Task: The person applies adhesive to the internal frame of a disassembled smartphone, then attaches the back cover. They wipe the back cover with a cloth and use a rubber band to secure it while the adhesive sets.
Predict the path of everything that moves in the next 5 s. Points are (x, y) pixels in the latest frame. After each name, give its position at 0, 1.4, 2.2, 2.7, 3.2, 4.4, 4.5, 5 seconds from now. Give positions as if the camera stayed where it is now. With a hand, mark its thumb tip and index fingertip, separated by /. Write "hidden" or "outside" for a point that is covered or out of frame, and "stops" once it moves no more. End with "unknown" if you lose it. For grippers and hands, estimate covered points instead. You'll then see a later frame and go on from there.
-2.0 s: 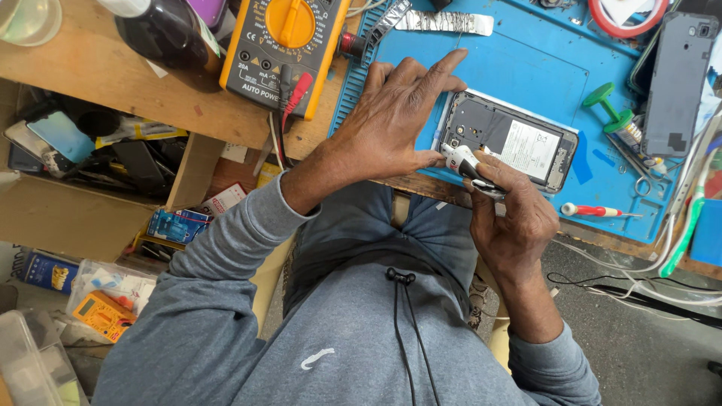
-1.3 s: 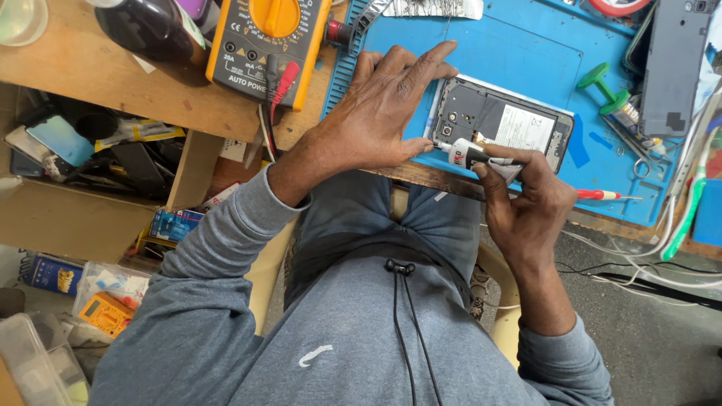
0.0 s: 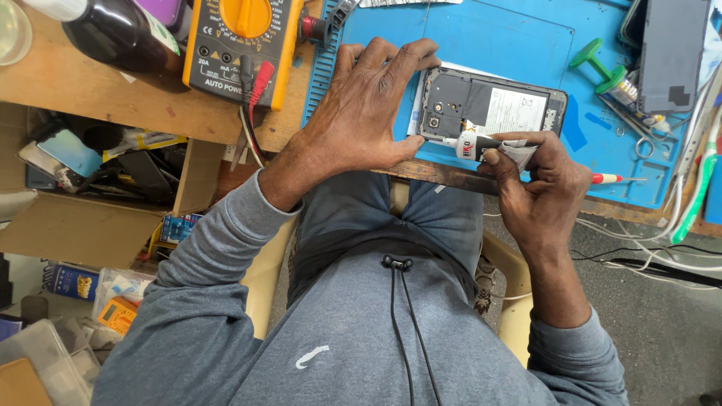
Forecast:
adhesive tube with white nozzle: (492, 149) (533, 156) (551, 158) (570, 161) (590, 167) (579, 159) (580, 160) (596, 162)
left hand: (413, 137)/(430, 44) (418, 138)/(436, 48) (417, 138)/(441, 47) (418, 137)/(443, 50) stops
right hand: (488, 151)/(501, 139) (530, 154)/(545, 147) (552, 156)/(562, 148) (570, 161)/(582, 155) (591, 166)/(602, 158) (579, 159)/(593, 146) (582, 158)/(595, 146) (599, 165)/(615, 153)

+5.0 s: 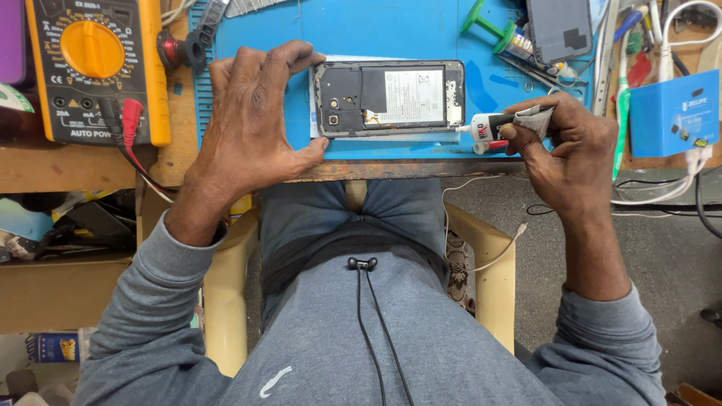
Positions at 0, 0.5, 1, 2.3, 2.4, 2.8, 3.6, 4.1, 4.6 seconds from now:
adhesive tube with white nozzle: (504, 125) (501, 128) (444, 124) (467, 118) (502, 113) (485, 118) (423, 132) (413, 146) (413, 64)
right hand: (508, 128)/(518, 113) (511, 130)/(518, 111) (443, 123)/(455, 113) (465, 120)/(477, 109) (498, 111)/(507, 107) (487, 119)/(493, 114) (424, 135)/(434, 118) (422, 145)/(422, 123) (415, 62)/(424, 57)

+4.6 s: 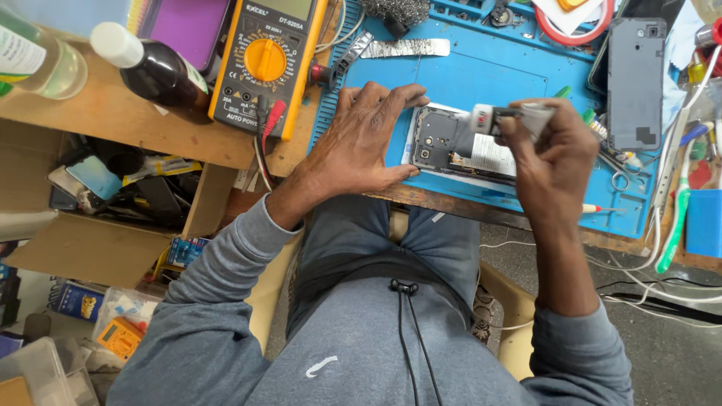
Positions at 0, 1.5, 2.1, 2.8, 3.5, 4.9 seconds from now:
adhesive tube with white nozzle: (504, 120) (502, 113) (637, 159) (618, 197) (626, 170) (331, 167)
red and white screwdriver: (590, 209) (590, 209) (590, 209) (568, 208) (592, 153) (580, 212)
left hand: (413, 174)/(421, 88) (411, 174)/(416, 93) (410, 177)/(424, 95) (410, 173)/(425, 93) (424, 179)/(433, 94) (338, 162)/(354, 150)
right hand: (508, 118)/(515, 116) (504, 112)/(518, 111) (663, 159)/(646, 150) (639, 195)/(625, 188) (648, 188)/(645, 159) (384, 125)/(372, 114)

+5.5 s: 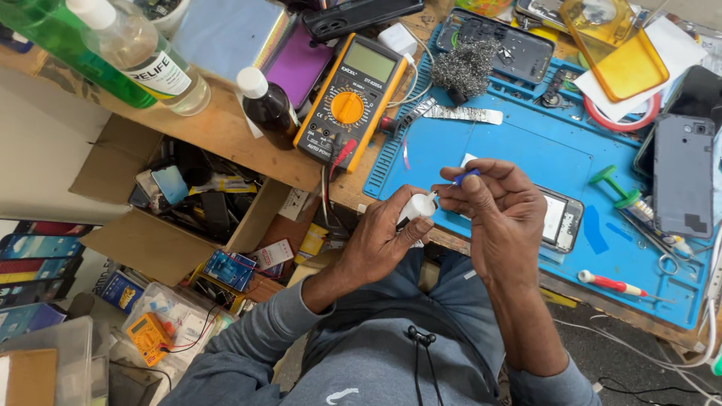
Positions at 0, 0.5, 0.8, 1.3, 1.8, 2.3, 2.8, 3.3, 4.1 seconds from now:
adhesive tube with white nozzle: (415, 212) (424, 218) (423, 217) (421, 217) (421, 216) (430, 225) (462, 170) hidden hidden
small blue tube cap: (466, 177) (468, 184) (466, 185) (465, 187) (465, 191) (464, 222) (491, 182) hidden hidden
dark blue phone back cover: (684, 175) (684, 175) (684, 175) (684, 175) (684, 175) (684, 175) (684, 175) (696, 174) (557, 123)
red and white screwdriver: (617, 285) (617, 285) (617, 285) (617, 285) (617, 285) (617, 285) (617, 285) (617, 285) (652, 262)
left hand: (432, 219)/(430, 201) (442, 223)/(441, 206) (442, 223)/(438, 206) (437, 221)/(438, 206) (441, 227)/(433, 210) (451, 247)/(435, 225) (466, 188)/(459, 154) (482, 59)/(496, 17) (454, 86)/(456, 91)
right hand: (471, 179)/(469, 166) (473, 186)/(470, 174) (469, 187)/(466, 175) (470, 188)/(467, 173) (464, 200)/(463, 186) (467, 229)/(467, 217) (540, 233)/(549, 217) (665, 218)/outside (654, 273)/(658, 257)

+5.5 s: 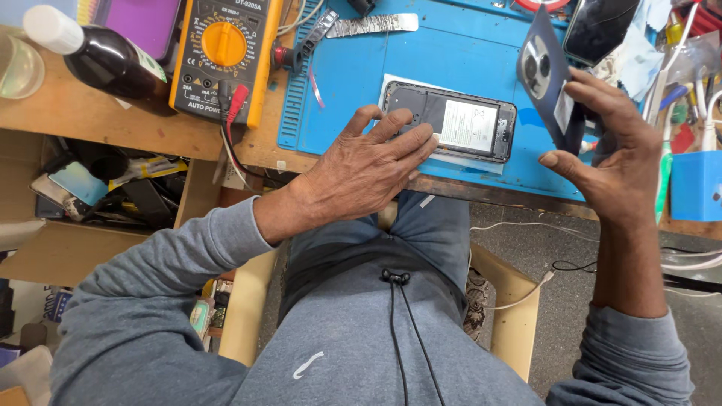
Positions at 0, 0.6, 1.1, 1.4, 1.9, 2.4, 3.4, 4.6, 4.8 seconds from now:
smartphone body: (449, 122) (449, 122) (449, 122) (449, 122) (449, 122) (439, 122) (436, 121) (461, 115) (463, 103)
dark blue phone back cover: (551, 88) (540, 109) (559, 113) (548, 118) (458, 115) (448, 116) (443, 117) (460, 107) (457, 97)
left hand: (412, 175)/(428, 134) (415, 176)/(436, 141) (410, 168)/(429, 126) (419, 178)/(438, 138) (360, 129)/(366, 78) (367, 132)/(381, 84) (378, 132)/(394, 98) (399, 152)/(371, 92) (429, 118)/(416, 77)
right hand: (535, 160)/(570, 90) (528, 176)/(560, 109) (539, 180)/(577, 113) (532, 180)/(570, 114) (476, 167)/(469, 114) (464, 169)/(453, 118) (464, 168)/(451, 121) (469, 151)/(486, 91) (449, 152)/(501, 88)

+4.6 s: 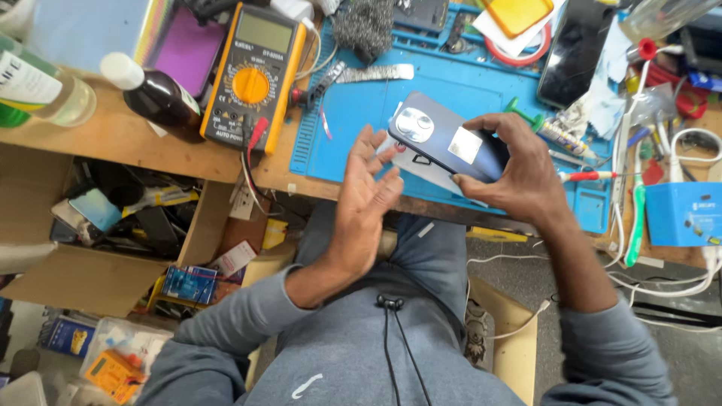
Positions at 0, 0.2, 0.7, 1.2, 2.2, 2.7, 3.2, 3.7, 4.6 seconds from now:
smartphone body: (449, 141) (447, 128) (463, 166) (460, 176) (422, 123) (448, 145) (463, 176) (473, 214) (443, 146)
dark blue phone back cover: (450, 138) (447, 128) (464, 166) (461, 176) (422, 123) (449, 145) (465, 177) (474, 215) (445, 146)
light blue cleaning cloth: hidden hidden hidden hidden hidden (468, 162) (508, 141) (518, 170) (473, 203)
left hand: (396, 172)/(373, 123) (422, 145)/(412, 112) (444, 144)/(455, 131) (449, 171)/(457, 145) (419, 119)/(413, 90) (448, 142)/(445, 114) (463, 178)/(467, 148) (471, 208)/(477, 162) (443, 142)/(439, 121)
right hand: (459, 176)/(472, 124) (441, 175)/(482, 119) (489, 146)/(491, 131) (491, 150)/(497, 137) unknown

